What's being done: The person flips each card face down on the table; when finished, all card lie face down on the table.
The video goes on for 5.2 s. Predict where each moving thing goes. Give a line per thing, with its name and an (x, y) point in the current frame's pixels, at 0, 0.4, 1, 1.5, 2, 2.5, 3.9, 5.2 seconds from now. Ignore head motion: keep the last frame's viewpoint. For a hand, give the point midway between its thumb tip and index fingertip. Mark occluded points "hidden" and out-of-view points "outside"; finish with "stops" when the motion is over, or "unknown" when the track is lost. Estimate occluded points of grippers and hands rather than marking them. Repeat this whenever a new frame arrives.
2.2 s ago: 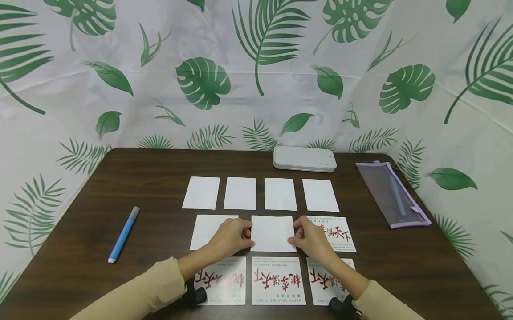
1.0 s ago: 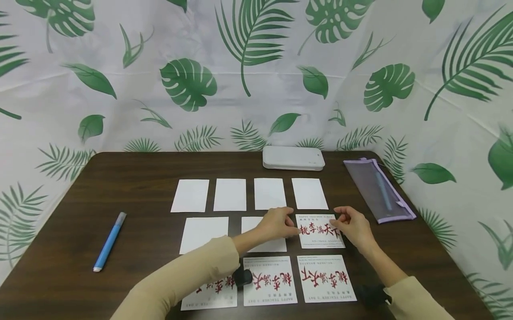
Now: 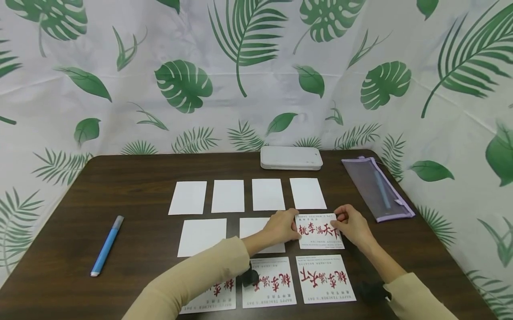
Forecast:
white card with red calligraphy: (319, 231) (320, 231) (309, 224) (302, 210) (296, 201) (302, 205) (315, 233) (313, 232)
left hand: (301, 223) (302, 225) (293, 211) (289, 202) (290, 190) (283, 204) (295, 230) (190, 269)
right hand: (337, 218) (338, 214) (331, 205) (295, 221) (314, 206) (325, 207) (335, 221) (229, 267)

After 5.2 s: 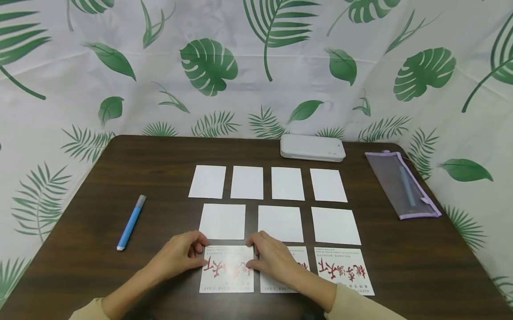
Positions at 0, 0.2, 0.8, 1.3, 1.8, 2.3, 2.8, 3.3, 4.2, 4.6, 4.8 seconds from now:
white card with red calligraphy: (228, 268) (228, 271) (232, 260) (244, 228) (244, 217) (239, 217) (225, 250) (213, 267) (214, 273) stops
left hand: (210, 254) (210, 255) (215, 243) (225, 226) (228, 210) (217, 217) (206, 246) (195, 263) (199, 256) (260, 257) (268, 261)
right hand: (249, 255) (249, 256) (254, 235) (233, 246) (254, 219) (264, 214) (252, 247) (243, 264) (250, 256) (301, 252) (304, 259)

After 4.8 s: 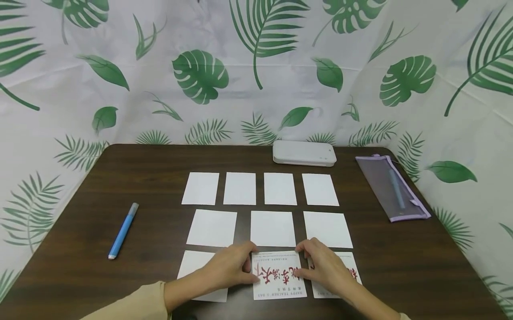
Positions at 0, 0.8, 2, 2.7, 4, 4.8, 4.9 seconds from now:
white card with red calligraphy: (278, 275) (279, 275) (276, 260) (272, 216) (272, 265) (270, 272) (270, 272)
left hand: (260, 265) (261, 265) (259, 242) (263, 216) (251, 262) (248, 266) (247, 266)
right hand: (297, 263) (298, 263) (299, 241) (270, 231) (293, 262) (293, 267) (294, 268)

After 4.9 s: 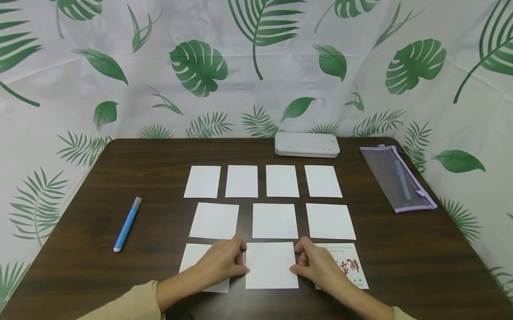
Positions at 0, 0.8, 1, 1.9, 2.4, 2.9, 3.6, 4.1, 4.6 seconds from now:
white card with red calligraphy: (339, 266) (339, 266) (339, 266) (340, 269) (326, 246) (317, 222) (310, 205) (317, 215) (332, 248)
left hand: (249, 259) (311, 253) (315, 254) (315, 254) (302, 231) (299, 212) (289, 200) (296, 210) (309, 240)
right hand: (296, 260) (347, 245) (351, 250) (356, 252) (345, 226) (308, 232) (335, 203) (341, 210) (352, 238)

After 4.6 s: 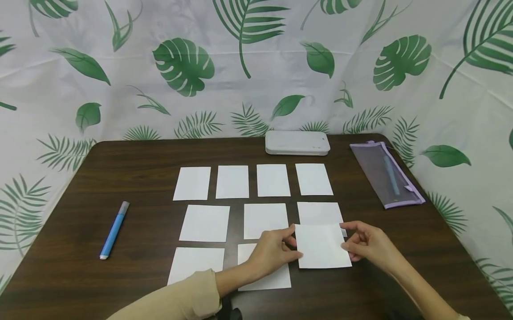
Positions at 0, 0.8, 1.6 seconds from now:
white card with red calligraphy: (322, 246) (329, 263) (330, 266)
left hand: (300, 239) (307, 257) (301, 268)
right hand: (342, 235) (350, 252) (348, 256)

